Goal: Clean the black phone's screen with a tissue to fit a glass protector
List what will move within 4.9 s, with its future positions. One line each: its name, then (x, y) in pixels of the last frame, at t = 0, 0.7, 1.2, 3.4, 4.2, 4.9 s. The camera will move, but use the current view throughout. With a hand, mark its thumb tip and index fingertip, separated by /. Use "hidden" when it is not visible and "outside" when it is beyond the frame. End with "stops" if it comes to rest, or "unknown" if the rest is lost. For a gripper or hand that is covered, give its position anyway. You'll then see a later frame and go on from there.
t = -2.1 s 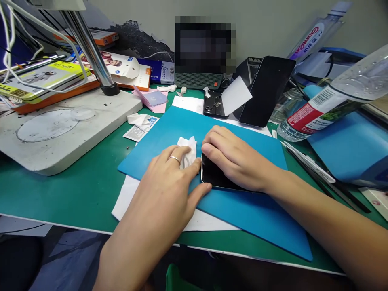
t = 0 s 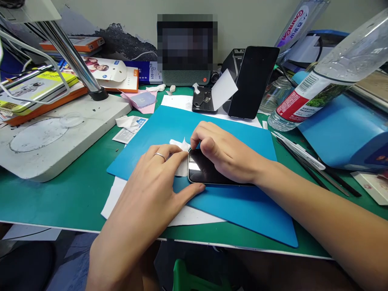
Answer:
white tissue: (180, 157) (183, 166) (183, 166) (183, 166) (183, 166) (183, 159)
glass screen protector: (216, 171) (217, 171) (218, 171) (227, 161) (226, 160) (225, 145)
left hand: (198, 179)/(192, 156) (196, 177)/(194, 159) (197, 178)/(198, 157) (209, 162)/(201, 145) (215, 167)/(202, 146) (183, 158)/(186, 152)
right hand: (201, 142)/(195, 155) (199, 142)/(193, 157) (199, 142)/(194, 153) (314, 228)/(280, 209) (254, 169)/(235, 150) (263, 137)/(241, 139)

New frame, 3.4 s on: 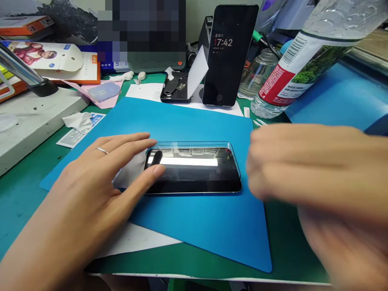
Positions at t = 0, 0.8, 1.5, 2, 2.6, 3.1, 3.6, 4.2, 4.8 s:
white tissue: (130, 171) (130, 171) (133, 162) (133, 153) (211, 160) (242, 164) (182, 171) (154, 154) (242, 162)
glass screen protector: (191, 160) (190, 159) (187, 140) (190, 128) (195, 130) (200, 132) (191, 128) (189, 129) (195, 130)
left hand: (160, 165)/(158, 142) (168, 170)/(160, 143) (132, 160)/(143, 151) (132, 155)/(143, 150) (286, 241)/(227, 161) (335, 261)/(255, 171) (235, 257)/(195, 173) (193, 199)/(174, 150) (347, 251)/(254, 166)
right hand: (277, 265)/(246, 221) (219, 170)/(200, 145) (225, 126)/(207, 130) (231, 99)/(211, 112) (239, 99)/(211, 117) (250, 99)/(214, 119) (241, 92)/(208, 108) (241, 91)/(208, 109) (253, 95)/(214, 122)

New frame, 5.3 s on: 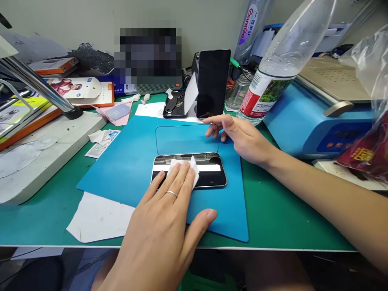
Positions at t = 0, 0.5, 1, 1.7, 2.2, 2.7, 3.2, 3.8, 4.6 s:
white tissue: (184, 169) (155, 162) (201, 163) (205, 174) (221, 159) (195, 170) (154, 176) (172, 177) (215, 159)
left hand: (212, 208)/(198, 168) (176, 188)/(169, 157) (245, 204)/(213, 162) (246, 233)/(220, 180) (262, 195)/(234, 162) (215, 191)/(199, 158) (167, 195)/(166, 162) (193, 220)/(184, 177) (266, 197)/(230, 160)
right hand: (222, 113)/(200, 125) (216, 111)/(197, 125) (221, 113)/(199, 126) (219, 114)/(200, 117) (221, 116)/(201, 123) (222, 116)/(201, 121) (216, 113)/(199, 119) (215, 113)/(198, 122) (222, 116)/(202, 131)

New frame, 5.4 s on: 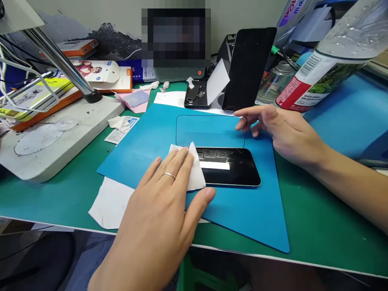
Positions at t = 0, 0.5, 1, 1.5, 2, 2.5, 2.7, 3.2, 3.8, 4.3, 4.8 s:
white tissue: (191, 166) (191, 167) (250, 166) (236, 174) (161, 169) (176, 166) (182, 165) (192, 164) (153, 154) (148, 146) (148, 146)
glass screen protector: (211, 132) (211, 131) (215, 132) (218, 130) (215, 131) (217, 134) (218, 137) (220, 136) (216, 137) (220, 139) (218, 160)
left hand: (212, 186)/(198, 151) (221, 204)/(202, 162) (334, 225)/(267, 169) (235, 196)/(249, 179) (158, 163)/(167, 164) (170, 148)/(173, 127) (174, 147)/(175, 125) (177, 157)/(179, 146) (160, 147)/(164, 130) (178, 142)/(184, 136) (176, 144)/(183, 146)
right hand: (263, 103)/(233, 118) (258, 104)/(234, 118) (270, 104)/(236, 120) (258, 112)/(242, 120) (248, 118)/(247, 124) (255, 119)/(256, 127) (258, 120)/(258, 130) (259, 119)/(257, 128) (256, 122)/(256, 130) (260, 126)/(260, 134) (253, 135)/(242, 133)

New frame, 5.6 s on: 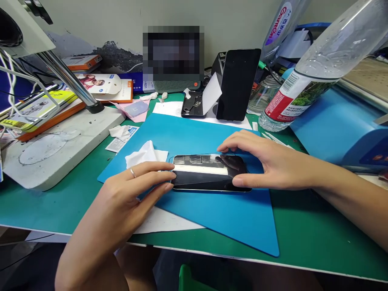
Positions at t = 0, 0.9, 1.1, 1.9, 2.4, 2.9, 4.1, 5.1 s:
left hand: (169, 181)/(177, 181) (185, 183)/(180, 155) (186, 183)/(181, 155) (188, 184)/(183, 155) (188, 185)/(181, 155) (187, 185)/(180, 155) stops
right hand: (230, 184)/(217, 153) (235, 200)/(214, 155) (236, 201)/(214, 155) (239, 206)/(215, 155) (239, 203)/(215, 155) (236, 160)/(217, 156) (234, 156)/(231, 160) (229, 151)/(230, 159)

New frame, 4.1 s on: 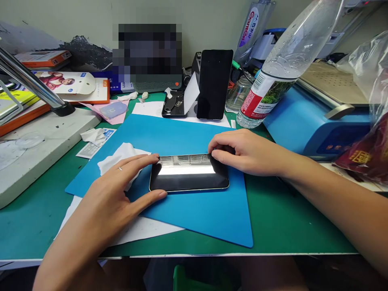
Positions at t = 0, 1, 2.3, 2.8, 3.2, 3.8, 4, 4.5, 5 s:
white tissue: (120, 158) (120, 158) (151, 164) (189, 162) (217, 159) (195, 158) (173, 158) (158, 151) (205, 151)
left hand: (165, 186)/(161, 156) (163, 185)/(159, 156) (151, 169)/(157, 172) (195, 176)/(200, 174) (242, 184)/(232, 173) (225, 184)/(207, 174) (188, 179)/(185, 168) (172, 179)/(170, 158) (238, 179)/(214, 154)
right hand: (212, 153)/(210, 157) (205, 148)/(209, 156) (208, 143)/(206, 152) (209, 138)/(204, 148) (211, 135)/(205, 147) (210, 130)/(205, 142) (210, 132)/(204, 141) (207, 133)/(202, 142) (210, 130)/(205, 143)

